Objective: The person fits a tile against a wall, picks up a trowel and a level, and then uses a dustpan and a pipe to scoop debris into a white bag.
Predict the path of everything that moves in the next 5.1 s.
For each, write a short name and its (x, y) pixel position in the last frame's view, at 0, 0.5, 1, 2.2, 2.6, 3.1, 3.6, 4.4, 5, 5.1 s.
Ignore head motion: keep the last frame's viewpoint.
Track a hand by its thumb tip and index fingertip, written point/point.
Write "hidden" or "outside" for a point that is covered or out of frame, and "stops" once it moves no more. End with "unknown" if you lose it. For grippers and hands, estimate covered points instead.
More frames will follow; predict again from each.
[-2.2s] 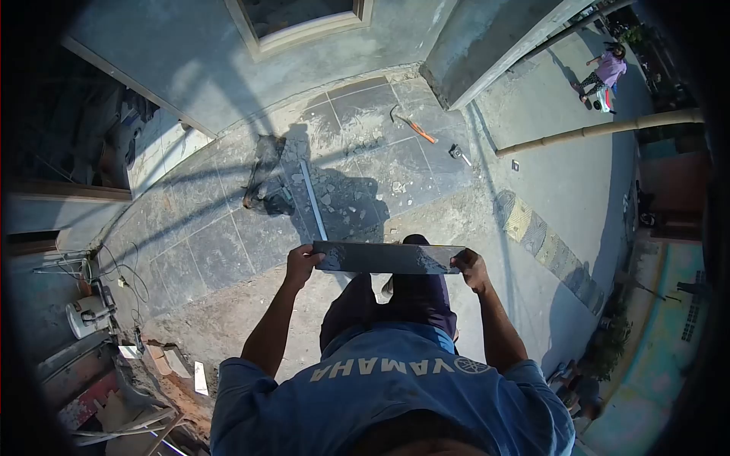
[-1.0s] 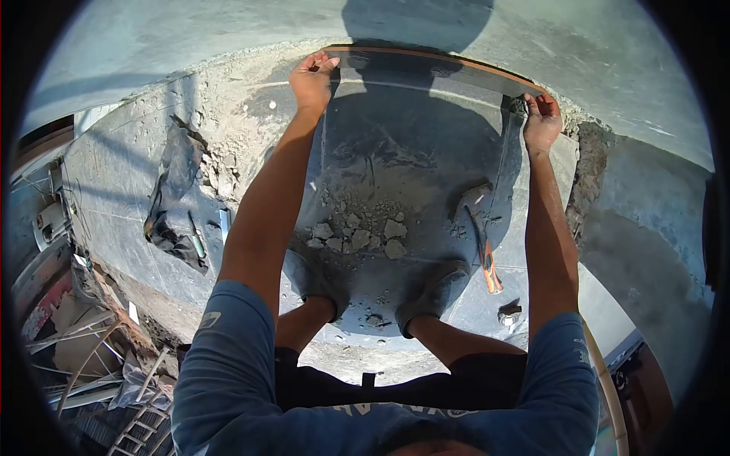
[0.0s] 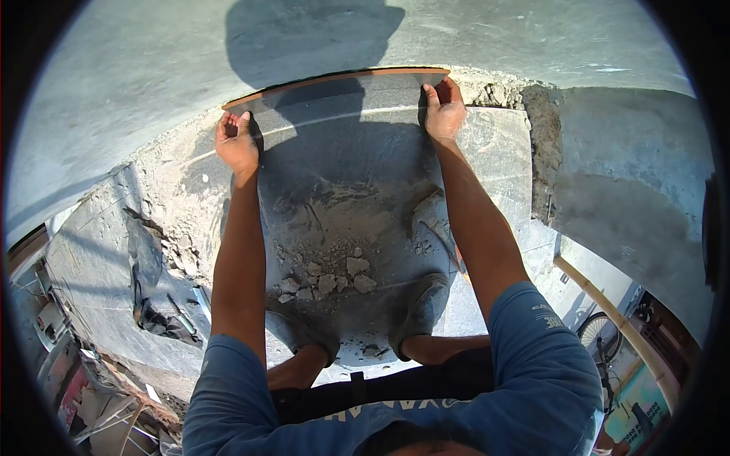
left hand: (246, 112)/(231, 110) (248, 114)/(233, 111) (232, 125)/(231, 116) (239, 131)/(227, 117) (241, 128)/(230, 118) (238, 134)/(232, 119) stops
right hand: (427, 86)/(444, 81) (428, 87)/(444, 82) (426, 86)/(442, 81) (432, 94)/(443, 81) (432, 93)/(443, 82) (432, 94)/(443, 85) (430, 92)/(443, 84) (432, 104)/(442, 84) stops

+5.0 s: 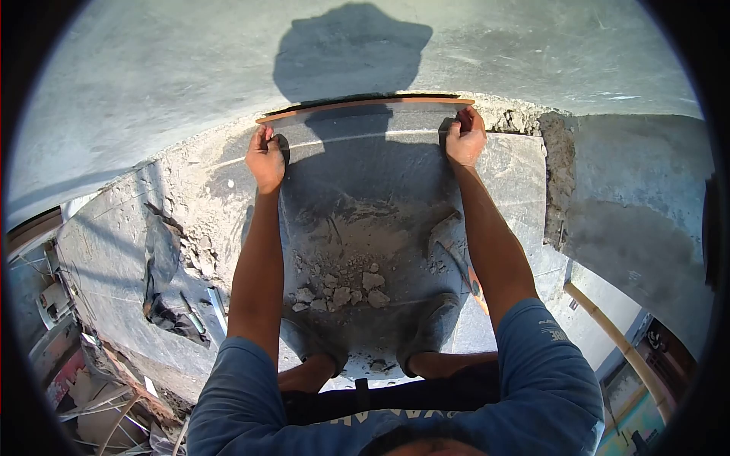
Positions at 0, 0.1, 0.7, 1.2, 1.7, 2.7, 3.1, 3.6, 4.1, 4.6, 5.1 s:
dark tile strip: (365, 112) (365, 112) (367, 112) (367, 111) (350, 173) outside outside (111, 443) hidden hidden hidden
left hand: (272, 141)/(265, 126) (271, 141)/(263, 125) (271, 142)/(264, 125) (271, 142)/(264, 124) (249, 176)/(250, 172) outside outside outside outside/(119, 452) unknown
right hand: (458, 122)/(466, 107) (458, 122)/(466, 108) (455, 121)/(468, 108) (453, 121)/(466, 107) (472, 188)/(472, 183) outside outside outside unknown

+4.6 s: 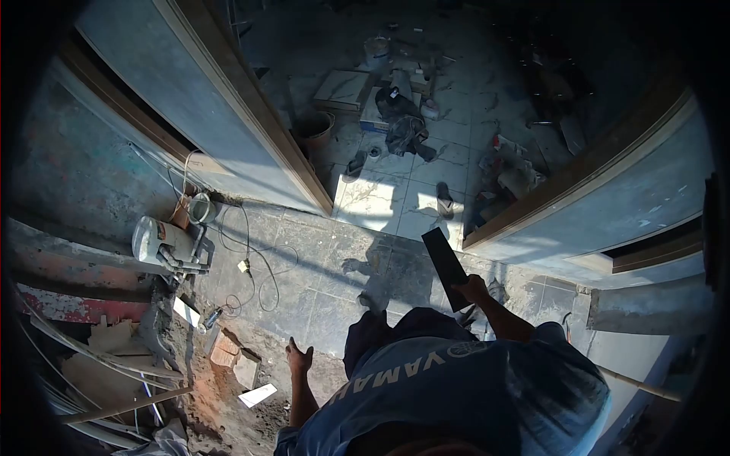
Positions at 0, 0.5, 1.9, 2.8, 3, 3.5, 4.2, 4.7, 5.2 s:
dark tile strip: (447, 268) (423, 148) (386, 110) (386, 110) (386, 110) (386, 110) hidden hidden hidden
white floor squeegee head: hidden hidden hidden (385, 112) (383, 142) (431, 221) (544, 361) (528, 433) (555, 396)
left hand: (312, 349)/(288, 338) (271, 88)/(228, 93) (323, 116)/(305, 115) (281, 100)/(254, 112) (280, 96)/(248, 96) (427, 209)/(443, 205) (505, 351)/(504, 337) (474, 346)/(471, 334) (500, 364)/(494, 358)
right hand: (452, 289)/(466, 285) (434, 162)/(443, 159) (407, 92)/(412, 92) (400, 114)/(387, 124) (401, 150)/(383, 165) (436, 254)/(428, 255) (536, 376)/(539, 370) (525, 437)/(525, 440) (552, 400)/(555, 401)

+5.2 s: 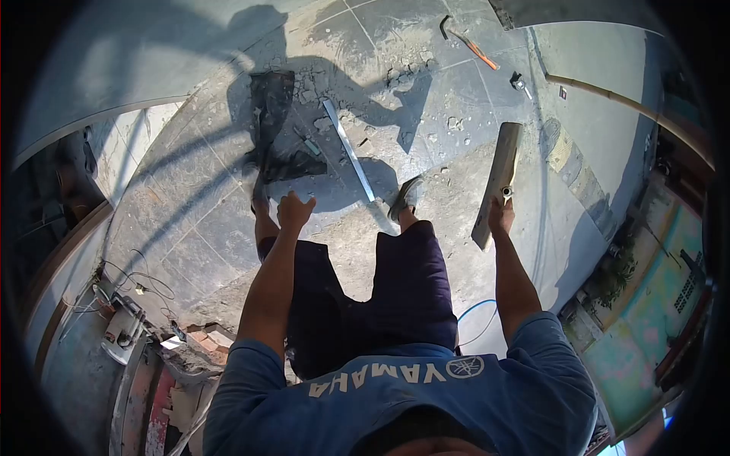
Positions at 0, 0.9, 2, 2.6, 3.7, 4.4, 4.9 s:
white floor squeegee head: (498, 186) (402, 118) (380, 25) (310, 28) (222, 75) (252, 103) (291, 96)
aluminium bar: (348, 149) (339, 147) (250, 238) (262, 188) stops
pile of cement rubble: (359, 120) (359, 120) (359, 120) (359, 120) (359, 120) (295, 116) (322, 115)
left hand: (314, 202)/(296, 199) (343, 146)/(324, 140) (241, 224)/(237, 229) (261, 187)/(251, 190) (262, 177)/(255, 188) stops
right hand: (492, 197)/(503, 193) (411, 134)/(412, 120) (391, 35)/(391, 27) (323, 30)/(314, 23) (235, 70)/(225, 66) (261, 96)/(246, 103) (309, 87)/(289, 90)

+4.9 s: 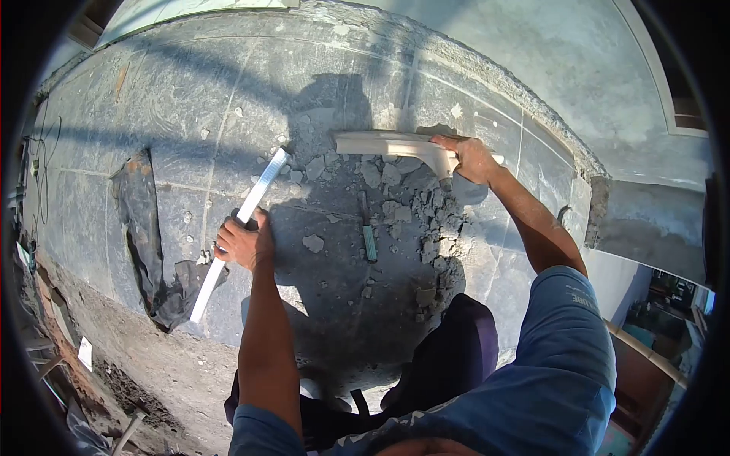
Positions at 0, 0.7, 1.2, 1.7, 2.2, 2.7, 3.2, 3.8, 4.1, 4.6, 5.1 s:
white floor squeegee head: (422, 148) (465, 186) (487, 184) (554, 197) (485, 194) (257, 108) (288, 237) (364, 279) (419, 129) (436, 240) (426, 184)
aluminium bar: (233, 230) (233, 228) (233, 228) (231, 228) (161, 259) (139, 272) (142, 277) (139, 272) stops
green-handled chisel: (367, 229) (367, 229) (367, 229) (367, 229) (367, 229) (367, 229) (367, 229) (367, 229) (367, 229) (364, 305) (203, 256)
pile of cement rubble: (416, 211) (402, 253) (404, 253) (406, 256) (406, 256) (406, 256) (380, 268) (399, 317) (394, 291) (416, 286) (406, 268)
left hand: (258, 213)/(234, 221) (259, 211)/(234, 223) (260, 210)/(233, 222) (261, 209)/(232, 221) (172, 241)/(159, 245) (143, 251)/(131, 255) (141, 252)/(131, 254) (144, 249)/(127, 250) (320, 302)/(310, 301) (361, 327)/(350, 327) (214, 284)/(207, 285)
right hand: (456, 163)/(432, 137) (490, 201)/(478, 176) (495, 211)/(499, 189) (550, 217)/(552, 215) (490, 215)/(491, 193) (274, 112)/(258, 97) (313, 211)/(280, 215) (382, 266)/(365, 268) (430, 134)/(416, 115) (462, 239)/(442, 226) (443, 199)/(431, 175)

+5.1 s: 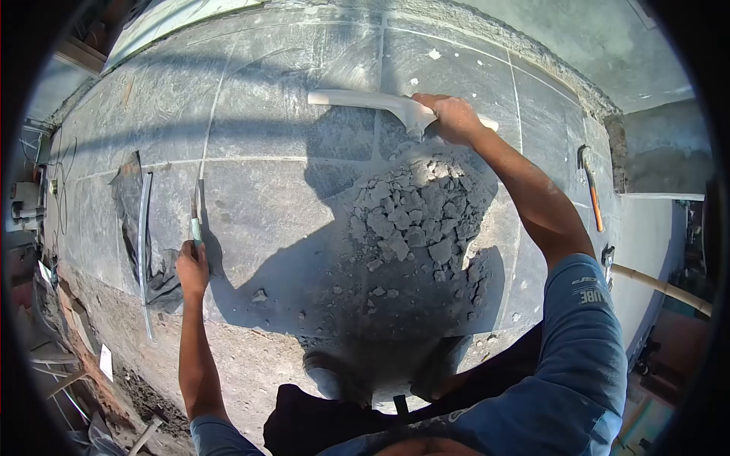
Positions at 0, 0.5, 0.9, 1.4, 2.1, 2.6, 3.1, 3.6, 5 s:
white floor squeegee head: (408, 109) (464, 75) (493, 69) (454, 34) outside (399, 31) (498, 120) (469, 218) (496, 251)
green-handled chisel: (195, 220) (185, 204) stops
pile of cement rubble: (413, 217) (413, 217) (413, 217) (413, 217) (413, 217) (413, 217) (413, 217) (414, 252) (418, 276)
left hand: (204, 247)/(199, 249) (193, 226)/(182, 225) (307, 137)/(284, 122) (319, 123)/(286, 112) (318, 121)/(285, 111) (312, 125)/(286, 113) (304, 129)/(289, 115) (291, 217)/(271, 191) outside
right hand: (431, 122)/(411, 99) (484, 99)/(483, 88) (506, 87)/(498, 64) (465, 42)/(458, 28) (398, 8)/outside (416, 40)/(402, 24) (512, 132)/(499, 110) (499, 234)/(482, 211) (515, 273)/(510, 247)

